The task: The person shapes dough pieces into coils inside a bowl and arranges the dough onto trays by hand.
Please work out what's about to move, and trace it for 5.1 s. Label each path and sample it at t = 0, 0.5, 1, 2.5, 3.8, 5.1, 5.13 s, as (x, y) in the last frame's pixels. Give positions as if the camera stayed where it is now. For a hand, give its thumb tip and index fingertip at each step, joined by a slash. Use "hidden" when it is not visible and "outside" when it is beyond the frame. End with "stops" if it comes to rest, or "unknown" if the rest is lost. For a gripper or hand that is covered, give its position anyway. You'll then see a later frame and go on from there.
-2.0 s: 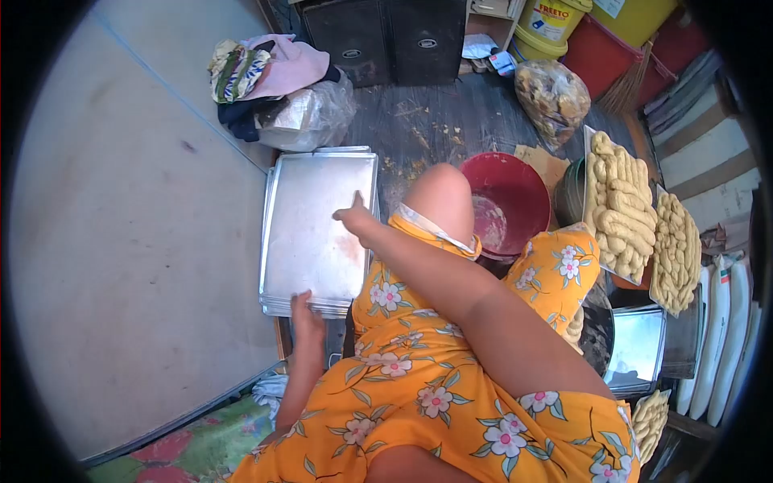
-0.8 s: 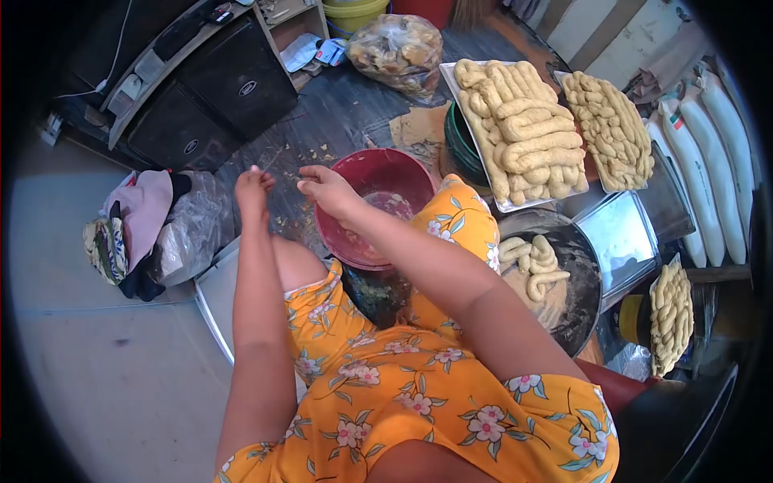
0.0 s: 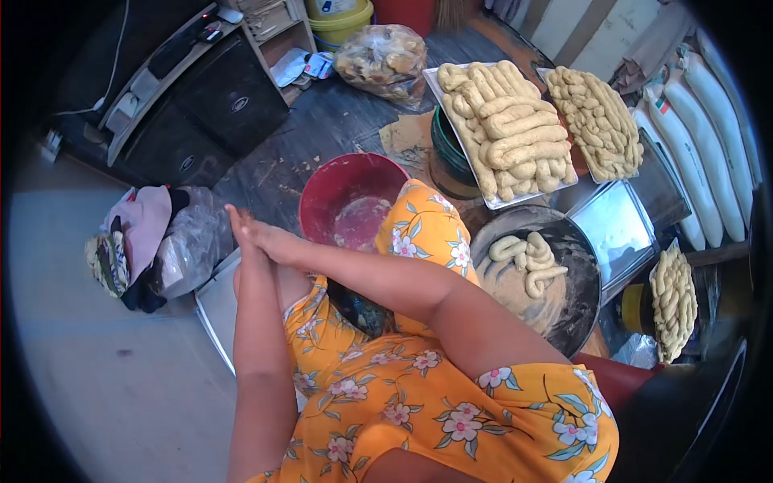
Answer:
thick dough rope: (541, 278) (541, 278) (541, 278) (539, 279) (501, 277) (477, 283) (478, 281)
left hand: (248, 202)/(271, 183) (226, 225)/(254, 210) (332, 134)/(328, 110) (540, 245)/(533, 231) (532, 239)/(527, 226) stops
right hand: (244, 230)/(239, 219) (289, 144)/(303, 118) (365, 159)/(365, 120) (539, 286)/(543, 282) (515, 252)/(511, 245) (472, 282)/(466, 283) (478, 279)/(472, 280)

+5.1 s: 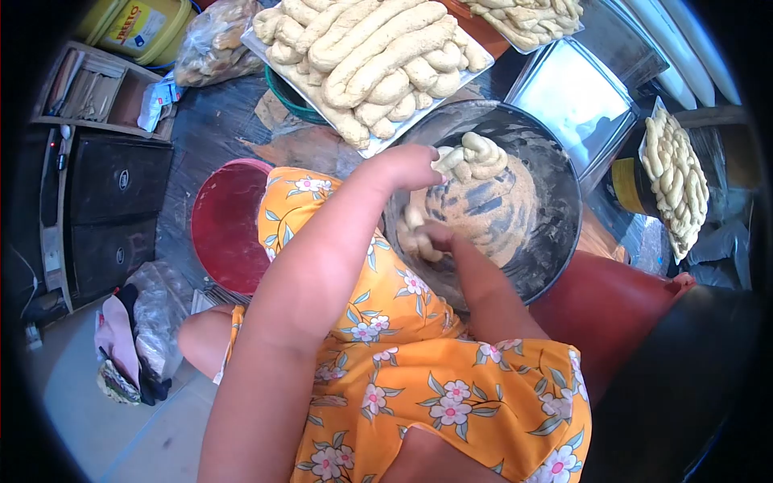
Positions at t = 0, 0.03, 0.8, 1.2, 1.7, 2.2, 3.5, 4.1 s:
thick dough rope: (418, 229) (418, 227) (414, 208) (419, 218) (413, 223) (419, 219) (465, 98) (235, 19)
left hand: (443, 180)/(433, 157) (442, 180)/(433, 158) (443, 180)/(434, 160) (441, 178)/(433, 157) (443, 178)/(433, 159) (443, 180)/(433, 158) outside (128, 28)/(131, 31)
right hand: (413, 228)/(411, 228) (418, 222)/(416, 222) (418, 228)/(420, 212) (423, 215)/(432, 206) (414, 236)/(416, 234) (420, 215)/(416, 214) (381, 177)/(406, 131) outside

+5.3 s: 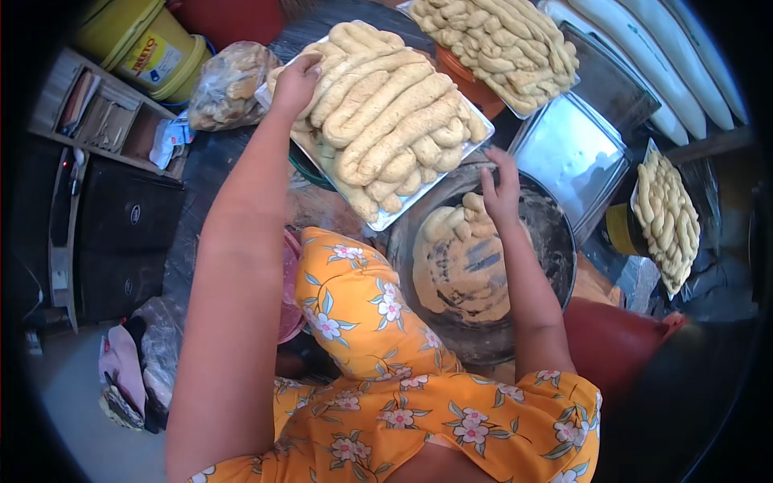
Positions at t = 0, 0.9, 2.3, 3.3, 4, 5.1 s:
thick dough rope: (350, 64) (330, 79) stops
long dough rope: (444, 222) (448, 227) (427, 281) (436, 290) (421, 280) (422, 283)
left hand: (322, 68)/(318, 56) (443, 249)/(437, 229) (440, 236)/(436, 214) unknown
right hand: (484, 169)/(489, 153) (447, 217)/(451, 208) (422, 225)/(429, 210) (443, 292)/(446, 281) (435, 303)/(434, 295) (425, 285)/(420, 276)

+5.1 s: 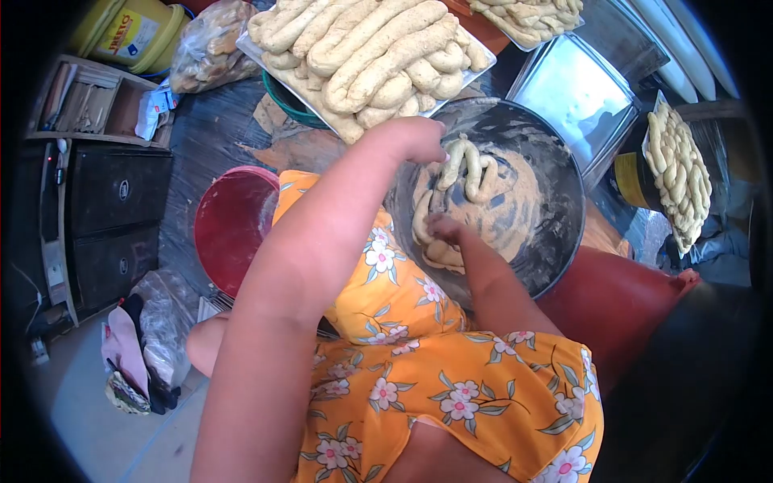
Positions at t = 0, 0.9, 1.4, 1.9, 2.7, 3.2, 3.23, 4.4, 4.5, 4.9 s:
long dough rope: (424, 223) (456, 230) (570, 200) (506, 114) (334, 40) (266, 106) (262, 98) outside (260, 8) (286, 21)
left hand: (446, 161)/(441, 134) (451, 214)/(460, 168) (575, 237)/(575, 197) unknown
right hand: (427, 228)/(422, 220) (452, 245)/(438, 215) (653, 173)/(621, 121) (419, 234)/(424, 210) (434, 216)/(438, 210) (318, 60)/(322, 60) (305, 27)/(309, 32) outside outside (373, 80)/(358, 48)

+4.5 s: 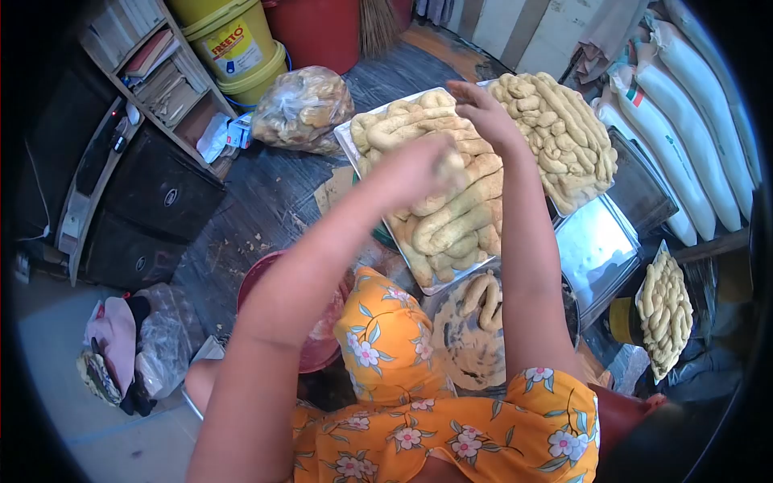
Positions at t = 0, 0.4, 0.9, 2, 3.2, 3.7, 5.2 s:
long dough rope: (393, 135) (400, 150) (417, 177) stops
curled dough rope: (484, 299) (484, 299) (484, 299) (484, 299) (484, 299) (484, 299) (491, 333)
slender dough rope: hidden hidden (655, 353) hidden (641, 345) (525, 373) hidden
left hand: (460, 182)/(445, 151) (442, 189)/(423, 157) (513, 331)/(517, 298) (512, 399)/(522, 387) (497, 370)/(498, 353) (483, 351)/(483, 332) (500, 327)/(496, 310)
right hand: (458, 108)/(449, 85) (461, 243)/(459, 214) (492, 362)/(490, 360) (581, 339)/(580, 340) (656, 353)/(665, 345) (532, 397)/(528, 377) (448, 345)/(446, 339)

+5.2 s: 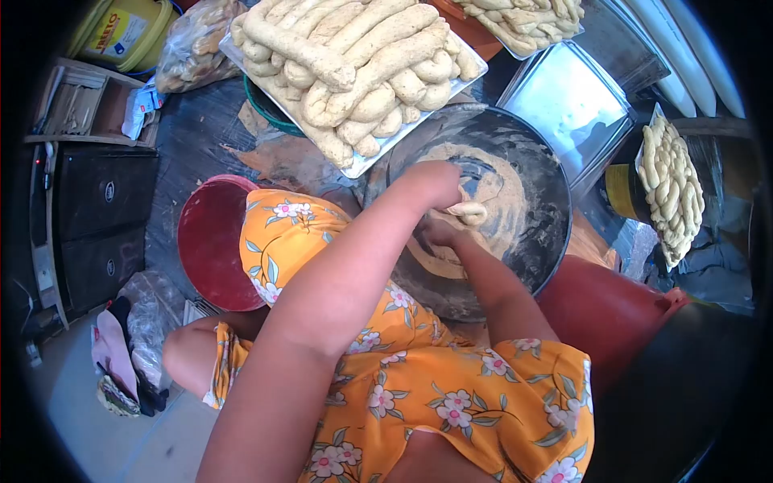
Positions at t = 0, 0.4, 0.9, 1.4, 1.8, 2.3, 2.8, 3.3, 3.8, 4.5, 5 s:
curled dough rope: (466, 213) (465, 197) (473, 207) (451, 223) (443, 224) (462, 212) (463, 214) (447, 215) (449, 223) (465, 214) (514, 135)
left hand: (459, 202)/(451, 181) (446, 197)/(441, 177) (463, 206)/(458, 187) (470, 200)/(468, 179) (467, 200)/(458, 180) (464, 199)/(455, 179) (468, 200)/(459, 182) (458, 199)/(451, 177) (463, 217)/(458, 190) (495, 162)/(513, 184) (701, 63)/(655, 55)
right hand: (421, 234)/(418, 227) (413, 167)/(415, 154) (448, 277)/(451, 276) (490, 185)/(497, 181) (408, 255)/(409, 234) (489, 203)/(494, 191) (427, 249)/(423, 239) (402, 237)/(399, 232) (419, 257)/(409, 244) (509, 147)/(517, 137) (420, 219)/(434, 196)

